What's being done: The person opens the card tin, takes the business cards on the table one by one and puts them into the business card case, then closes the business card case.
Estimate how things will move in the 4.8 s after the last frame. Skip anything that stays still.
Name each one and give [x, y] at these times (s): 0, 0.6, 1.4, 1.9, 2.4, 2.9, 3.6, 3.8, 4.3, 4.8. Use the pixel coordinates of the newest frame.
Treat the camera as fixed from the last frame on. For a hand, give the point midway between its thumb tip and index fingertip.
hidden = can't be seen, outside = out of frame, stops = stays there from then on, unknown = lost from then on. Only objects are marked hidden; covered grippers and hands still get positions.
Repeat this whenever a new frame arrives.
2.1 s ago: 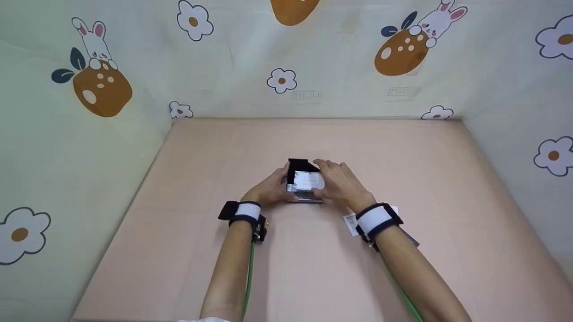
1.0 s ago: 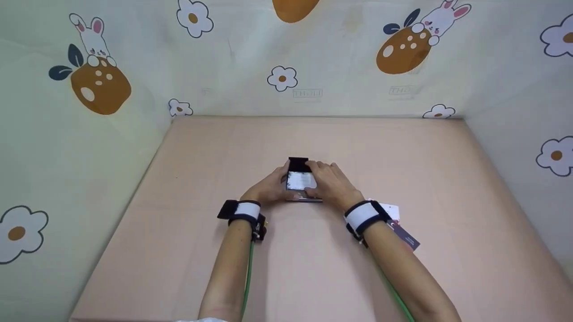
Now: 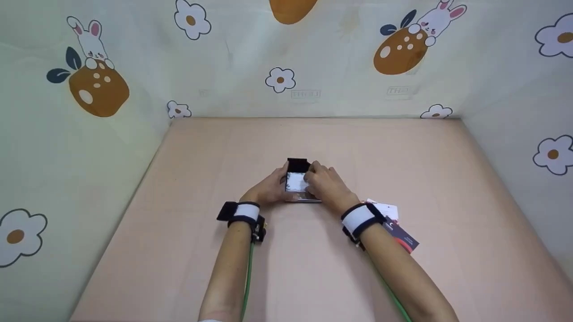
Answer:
right hand: [304, 185] [305, 189] [306, 196] [309, 200] [308, 191] [316, 196] [338, 211] [348, 216] [366, 227] [384, 232]

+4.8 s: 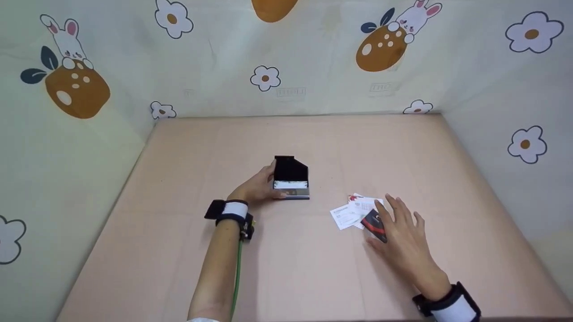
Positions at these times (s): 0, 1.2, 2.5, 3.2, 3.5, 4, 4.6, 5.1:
dark business card with red stripe: [375, 224] [377, 227] [377, 225] [379, 228] [381, 227] [379, 228] [379, 221] [369, 209]
right hand: [370, 225] [383, 231] [383, 236] [384, 238] [388, 236] [386, 237] [386, 230] [377, 215]

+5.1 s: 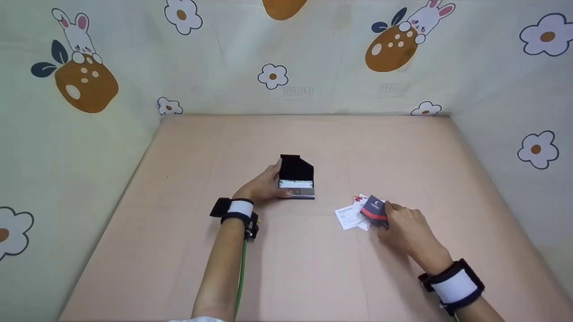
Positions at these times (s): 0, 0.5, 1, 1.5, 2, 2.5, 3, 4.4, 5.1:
dark business card with red stripe: [375, 211] [361, 202] [346, 196] [332, 191] [320, 186] [308, 182] [299, 180] [291, 178] [290, 179]
right hand: [383, 217] [368, 209] [354, 203] [339, 197] [325, 191] [313, 188] [304, 184] [297, 183] [298, 184]

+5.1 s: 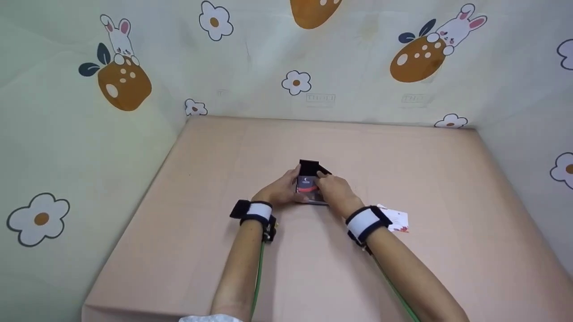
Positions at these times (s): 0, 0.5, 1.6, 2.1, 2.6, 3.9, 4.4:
right hand: [316, 190] [318, 192] [317, 203] [328, 211] [359, 218] [398, 223] [397, 220]

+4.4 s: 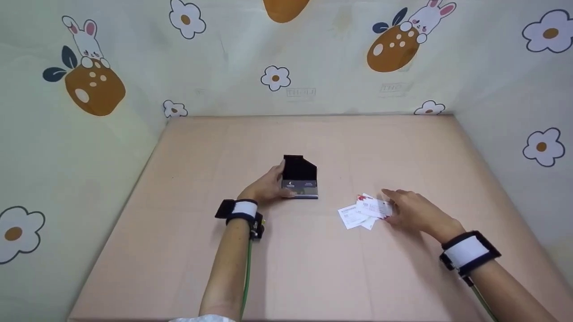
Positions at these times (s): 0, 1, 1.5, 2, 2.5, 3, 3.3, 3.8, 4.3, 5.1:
white business card with red floral corners: [374, 207] [373, 204] [369, 201] [357, 195] [342, 187] [328, 181] [321, 178] [310, 176] [302, 176] [299, 177]
right hand: [382, 208] [383, 210] [379, 205] [367, 197] [351, 188] [338, 182] [329, 178] [317, 177] [310, 175] [308, 181]

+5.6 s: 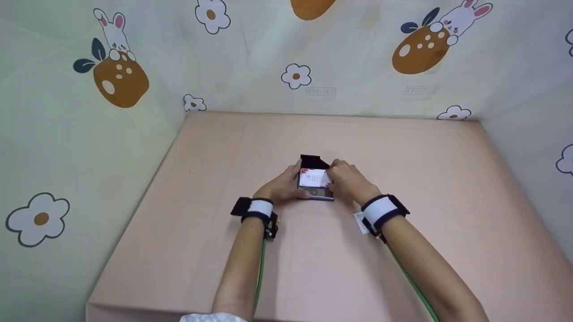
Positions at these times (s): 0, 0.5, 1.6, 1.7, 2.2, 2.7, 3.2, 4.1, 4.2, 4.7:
white business card with gray text: [361, 223] [361, 223] [361, 223] [361, 223] [361, 223] [361, 223] [361, 223] [378, 222] stops
right hand: [326, 186] [308, 191] [310, 202] [309, 202] [314, 206] [342, 217] [365, 224] [382, 224] stops

